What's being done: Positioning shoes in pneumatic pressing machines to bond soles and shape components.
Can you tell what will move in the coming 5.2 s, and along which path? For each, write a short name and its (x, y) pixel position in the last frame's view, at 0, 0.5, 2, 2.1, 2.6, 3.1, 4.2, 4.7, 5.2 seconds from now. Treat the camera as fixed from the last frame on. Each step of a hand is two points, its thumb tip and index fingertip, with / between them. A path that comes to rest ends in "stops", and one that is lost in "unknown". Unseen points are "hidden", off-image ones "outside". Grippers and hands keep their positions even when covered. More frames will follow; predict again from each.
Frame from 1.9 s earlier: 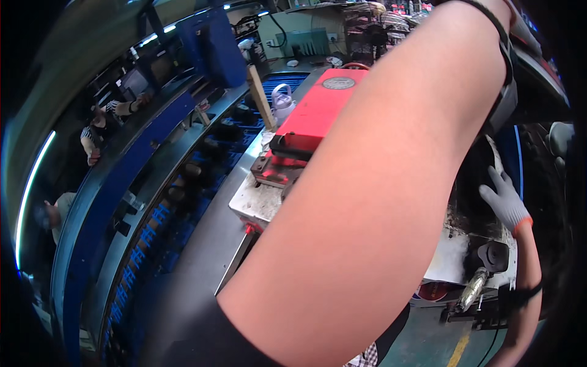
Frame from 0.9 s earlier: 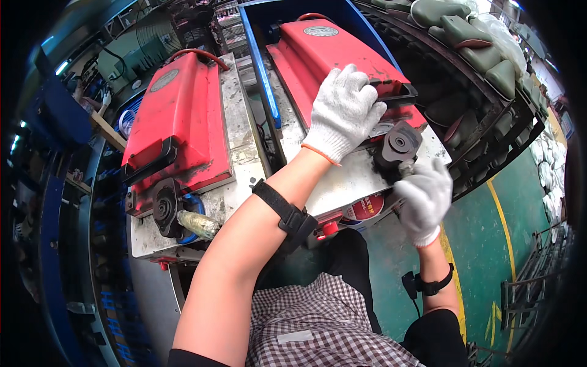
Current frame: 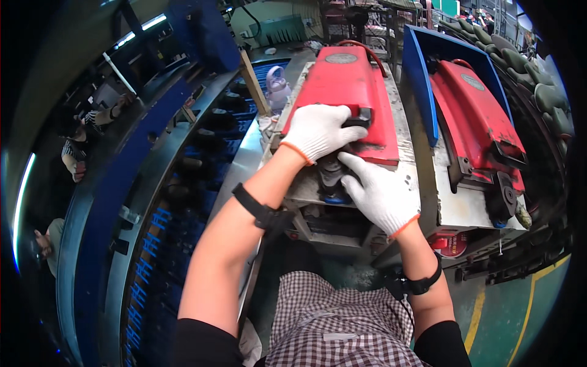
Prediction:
cam latch with taped handle: (332, 170) (332, 170) (345, 173) stops
left hand: (365, 133)/(345, 125) (363, 143)/(353, 137) stops
right hand: (347, 183)/(347, 159) (354, 181)/(352, 156) (363, 182)/(345, 174) (363, 181)/(346, 173) (364, 180)/(346, 174) stops

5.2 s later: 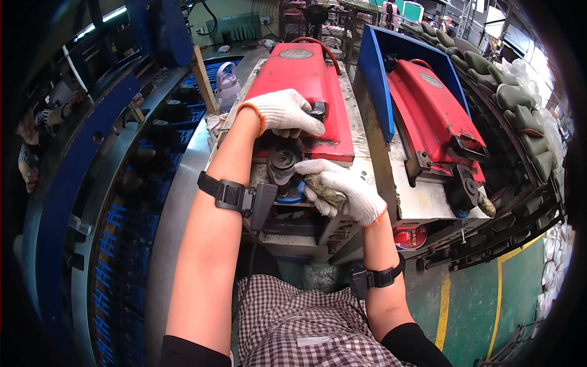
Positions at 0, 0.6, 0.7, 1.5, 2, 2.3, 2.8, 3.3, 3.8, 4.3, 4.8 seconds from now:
red press lid with black handle: (298, 88) (298, 88) (298, 88) (298, 88) (293, 82) (305, 79) (305, 28) (278, 24) stops
cam latch with taped handle: (298, 171) (299, 171) (299, 170) (308, 165) (292, 169) (288, 180) stops
black shoe on green last: hidden hidden hidden hidden hidden hidden (295, 102) (255, 163) (209, 257) (154, 242) (141, 232)
left hand: (320, 133)/(304, 132) (322, 132)/(304, 132) (322, 132)/(303, 131) (326, 136)/(305, 132) (319, 128)/(304, 120) (308, 69)/(306, 55) (278, 31)/outside (173, 122)/(187, 107) (148, 197)/(159, 191) (149, 271)/(169, 238) (132, 224)/(137, 223)
right hand: (322, 173)/(300, 168) (324, 173)/(301, 169) (323, 174)/(301, 169) (329, 165)/(312, 165) (253, 204)/(258, 166) (292, 171)/(282, 157) (272, 114)/(292, 85) (332, 180)/(293, 136) (280, 308)/(247, 258) (192, 284)/(175, 232) (264, 183)/(260, 165)

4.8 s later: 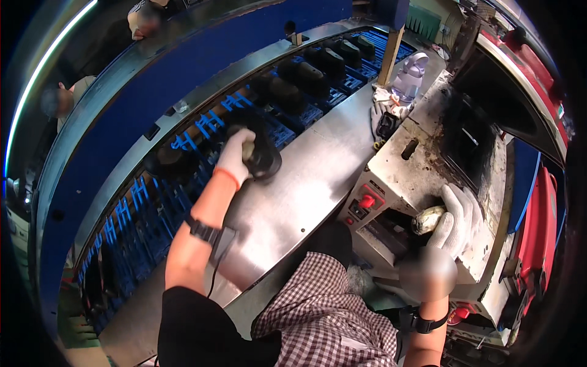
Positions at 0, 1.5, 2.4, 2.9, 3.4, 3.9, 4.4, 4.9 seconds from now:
red press lid with black handle: (523, 87) (523, 87) (540, 113) (525, 119) (493, 140) (502, 151) (481, 154) (481, 154)
black shoe on green last: (170, 161) (206, 168) (471, 143) (493, 149) hidden hidden hidden hidden
left hand: (251, 135)/(255, 137) (183, 163)/(201, 159) (517, 62)/(522, 37) (557, 118)/(544, 102) (495, 197)/(482, 189) (499, 194)/(480, 188) (528, 218)/(528, 214) (525, 285)/(535, 276)
right hand: (449, 211)/(448, 189) (434, 210)/(441, 188) (463, 122)/(478, 124) (493, 196)/(495, 180) (427, 228)/(407, 197) (492, 268)/(478, 245) (518, 328)/(517, 324) (510, 336)/(517, 325)

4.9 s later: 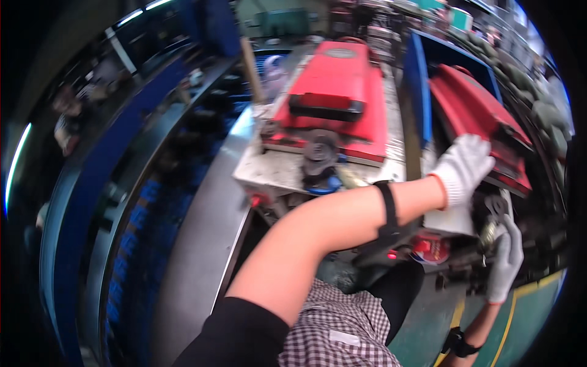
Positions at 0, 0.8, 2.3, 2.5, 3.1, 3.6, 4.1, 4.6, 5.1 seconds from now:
red press lid with black handle: (482, 124) (526, 87) (447, 62) stops
black shoe on green last: hidden (474, 142) (288, 238) (286, 234) (269, 231) (235, 233) (175, 197) (161, 181) (165, 178)
left hand: (477, 178)/(483, 163) (521, 64)/(512, 41) (225, 204)/(236, 189) (225, 214)/(231, 194) (238, 244)/(208, 206) (211, 247)/(224, 233) (166, 184)/(165, 187) (164, 185)/(154, 194) (126, 238)/(125, 264)
right hand: (502, 234)/(504, 218) (472, 134)/(478, 130) (312, 252)/(274, 262) (309, 244)/(277, 247) (291, 238)/(252, 248) (242, 241)/(239, 228) (297, 243)/(293, 229) (330, 246)/(327, 239) (341, 247)/(340, 240)

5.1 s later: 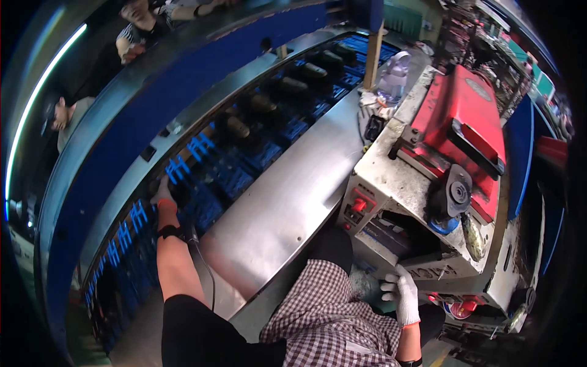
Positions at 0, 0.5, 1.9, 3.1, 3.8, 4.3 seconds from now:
red press lid with black handle: (553, 154) (553, 154) hidden (543, 214) stops
cam latch with taped handle: (523, 307) (523, 307) (523, 307) (534, 306) hidden hidden
black shoe on green last: (158, 183) (173, 209) (529, 228) hidden hidden hidden
left hand: (165, 175)/(153, 201) (162, 215)/(172, 204) unknown
right hand: (404, 276)/(399, 266) (389, 271)/(383, 259) (529, 226)/(538, 206) (502, 330)/(508, 320) (547, 277)/(552, 267) (548, 256)/(547, 255)

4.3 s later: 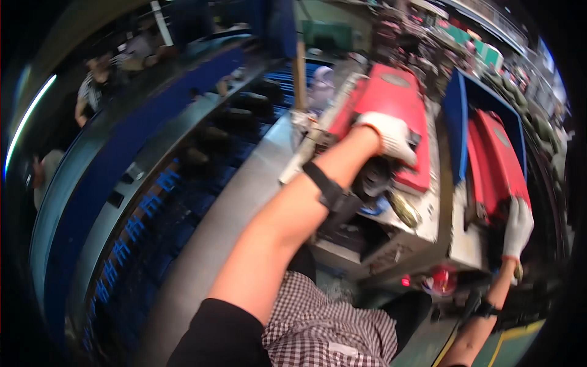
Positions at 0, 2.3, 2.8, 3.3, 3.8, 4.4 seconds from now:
left hand: (412, 164)/(394, 146) (419, 155)/(391, 144) stops
right hand: (517, 202)/(516, 202) (514, 202)/(515, 206) (513, 203)/(514, 207) (514, 203)/(515, 205) (517, 199)/(520, 194) (379, 203)/(370, 190)

